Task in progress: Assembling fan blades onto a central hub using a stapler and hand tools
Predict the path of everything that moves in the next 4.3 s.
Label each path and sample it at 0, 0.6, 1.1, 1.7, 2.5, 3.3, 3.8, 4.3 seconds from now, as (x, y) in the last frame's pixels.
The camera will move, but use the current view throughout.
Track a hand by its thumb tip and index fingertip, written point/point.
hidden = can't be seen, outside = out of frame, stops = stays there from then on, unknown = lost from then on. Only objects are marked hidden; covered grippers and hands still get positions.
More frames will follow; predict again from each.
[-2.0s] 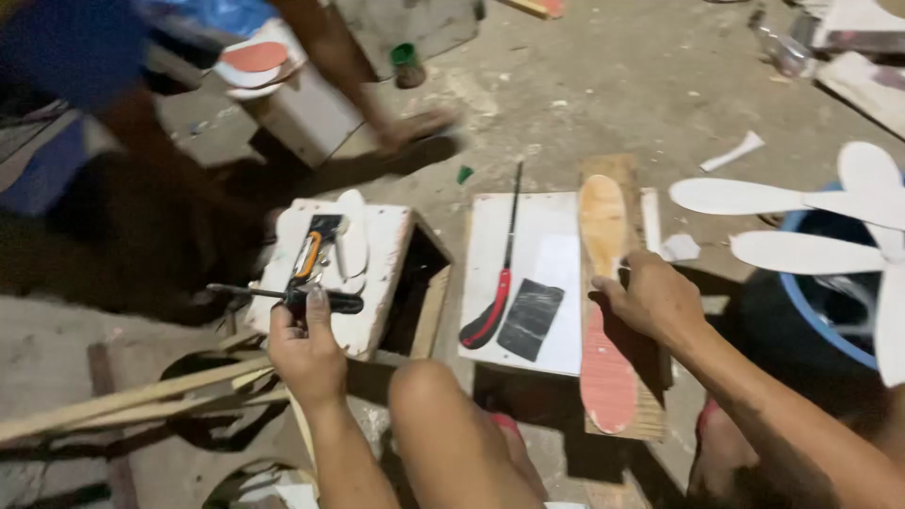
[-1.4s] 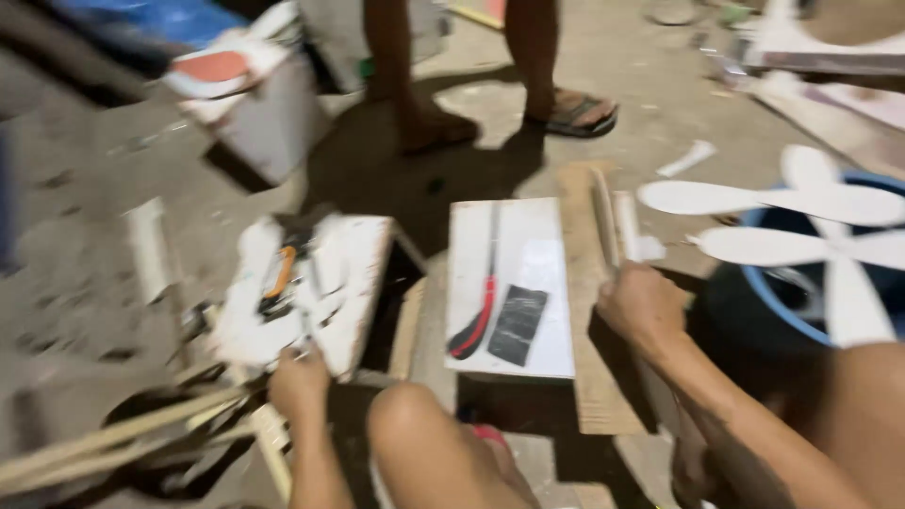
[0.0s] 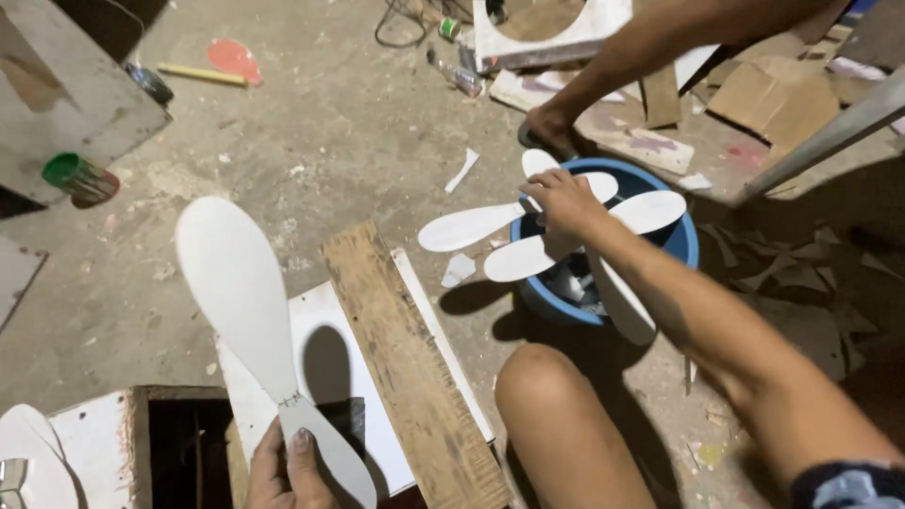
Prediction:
white two-ended fan blade with red underside: (290, 400) (247, 404) (224, 439) (391, 379) (408, 356) (403, 359) stops
white two-ended fan blade: (526, 208) (584, 92) (442, 285) (402, 353) stops
left hand: (301, 433)/(282, 417) (268, 433)/(259, 410) (248, 469)/(222, 450) (399, 416)/(376, 386) (450, 384)/(403, 361) (459, 389)/(404, 360) (453, 402)/(400, 360) (446, 388)/(402, 363)
right hand: (543, 221)/(520, 187) (578, 115)/(586, 85) (431, 300)/(427, 281) (415, 368)/(410, 331) (436, 360)/(417, 337) (441, 366)/(414, 336) (443, 365)/(418, 346) (457, 358)/(411, 342)

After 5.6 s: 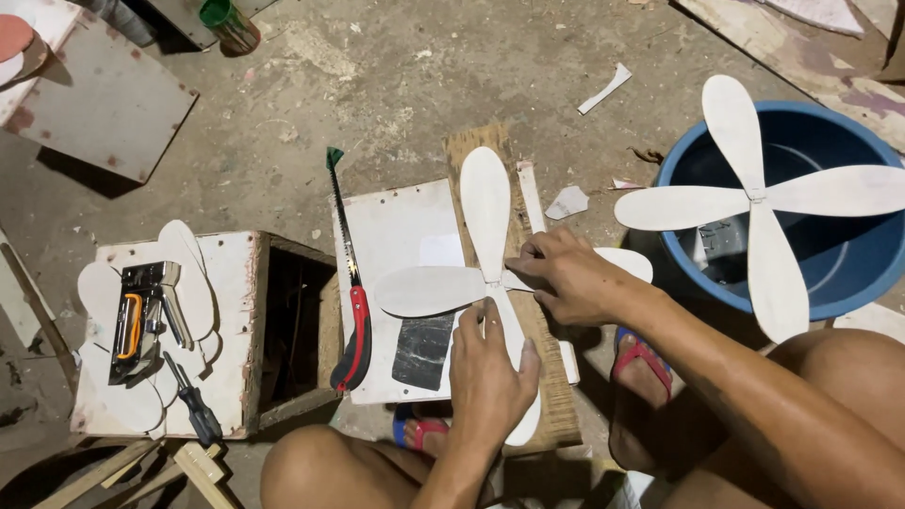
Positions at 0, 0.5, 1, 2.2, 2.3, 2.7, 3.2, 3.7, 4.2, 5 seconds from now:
left hand: (527, 342)/(492, 300) (532, 347)/(493, 299) (544, 342)/(500, 295) (518, 298)/(500, 264) stops
right hand: (537, 296)/(505, 265) (534, 294)/(505, 270) (536, 298)/(511, 263) (535, 299)/(526, 280) (535, 300)/(526, 281) (531, 301)/(512, 257) (536, 305)/(495, 264) (564, 302)/(497, 259) (533, 294)/(512, 244) (535, 300)/(522, 269)

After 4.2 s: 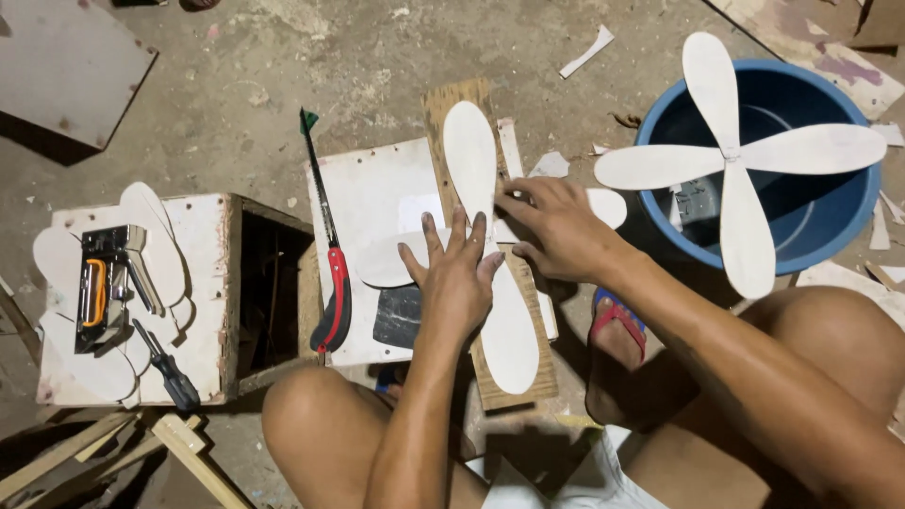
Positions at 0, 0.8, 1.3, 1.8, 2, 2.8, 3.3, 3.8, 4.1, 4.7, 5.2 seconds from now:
white two-ended fan blade with red underside: (485, 240) (485, 240) (490, 244) (489, 246) (470, 240) (491, 241) (492, 241) (448, 240) (435, 245) (494, 243) (492, 240)
left hand: (501, 256)/(481, 219) (503, 257)/(476, 220) (543, 328)/(503, 291) (542, 325)/(506, 290) (517, 318)/(481, 284) (538, 317)/(505, 281) (540, 316)/(506, 280) (513, 308)/(460, 277) (502, 316)/(450, 283) (539, 318)/(508, 278) (540, 317)/(508, 276)
right hand: (515, 251)/(493, 201) (516, 257)/(504, 227) (535, 271)/(503, 207) (533, 260)/(503, 222) stops

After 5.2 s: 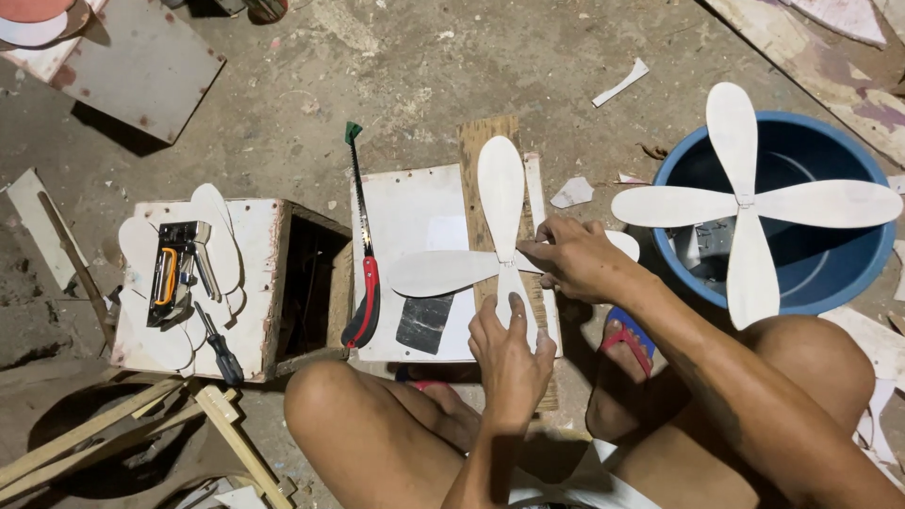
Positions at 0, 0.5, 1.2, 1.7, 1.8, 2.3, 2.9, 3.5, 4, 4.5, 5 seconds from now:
left hand: (543, 336)/(517, 296) (543, 333)/(517, 294) (538, 302)/(501, 268) (540, 303)/(503, 268) (543, 302)/(501, 267) (540, 303)/(503, 267) (546, 300)/(502, 265) (523, 297)/(484, 264) (520, 292)/(516, 271) (511, 295)/(509, 281) (509, 301)/(505, 286)
right hand: (545, 283)/(517, 248) (546, 281)/(517, 247) (542, 288)/(524, 257) (544, 286)/(528, 262) (543, 284)/(527, 260) (543, 284)/(529, 263) (536, 283)/(525, 262) (510, 220)/(520, 190) (515, 224)/(508, 225) (501, 234)/(506, 242) (497, 244)/(489, 237)

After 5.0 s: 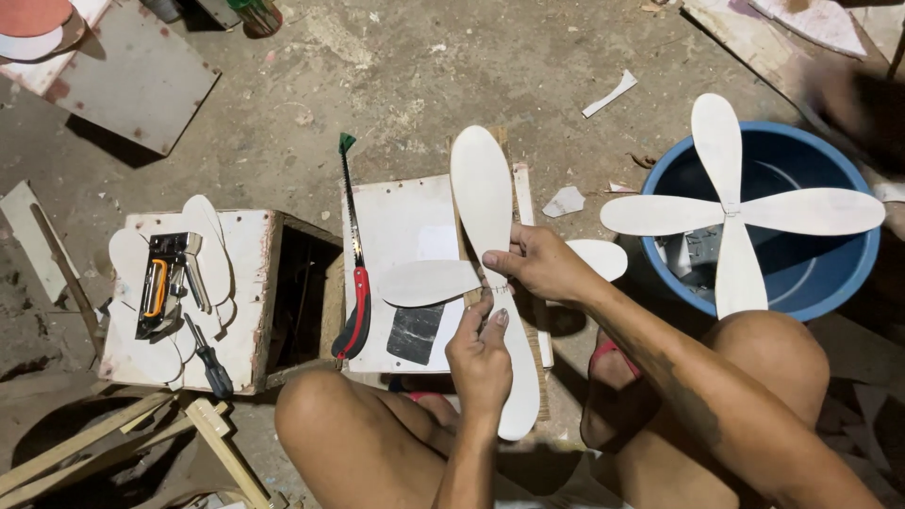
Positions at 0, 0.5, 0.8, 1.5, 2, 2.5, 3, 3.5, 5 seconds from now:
left hand: (498, 314)/(494, 299) (500, 302)/(487, 280) (501, 299)/(492, 279) (498, 295)/(493, 276) (504, 294)/(490, 273) (524, 296)/(488, 275) (520, 300)/(487, 274) (519, 301)/(488, 276) (565, 364)/(475, 321)
right hand: (486, 257)/(478, 250) (490, 248)/(501, 222) (496, 236)/(509, 214) (497, 236)/(513, 208) (497, 237)/(501, 227) (509, 253)/(498, 229) (514, 264)/(496, 228) (518, 268)/(496, 229) (535, 296)/(516, 249)

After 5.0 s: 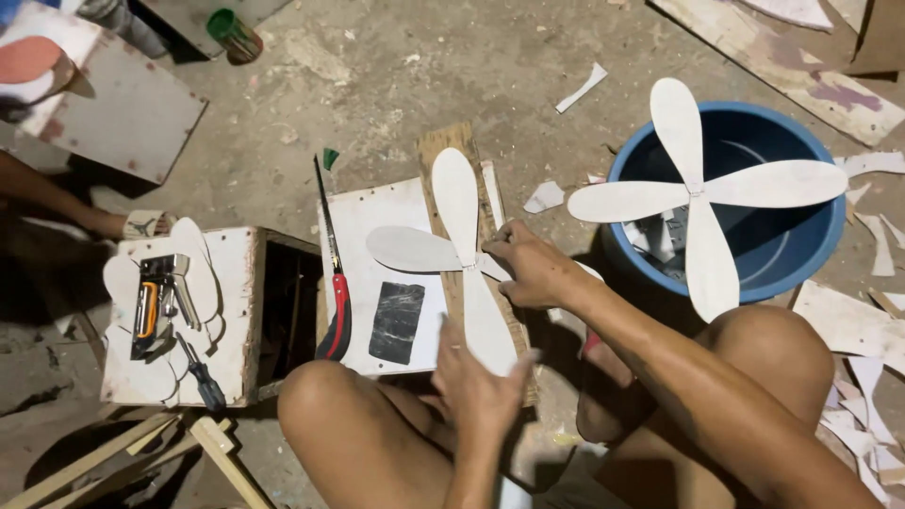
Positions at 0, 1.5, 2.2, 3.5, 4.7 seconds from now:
white two-ended fan blade with red underside: (470, 267) (473, 264) (475, 262) (453, 257) (467, 255)
left hand: (535, 353)/(446, 318) (532, 355)/(469, 311) (534, 358)/(473, 312) (496, 340)/(462, 306) (472, 289)/(456, 270)
right hand: (503, 290)/(483, 245) (503, 289)/(487, 248) (506, 291)/(493, 252) (509, 268)/(481, 247) (508, 269)/(494, 259)

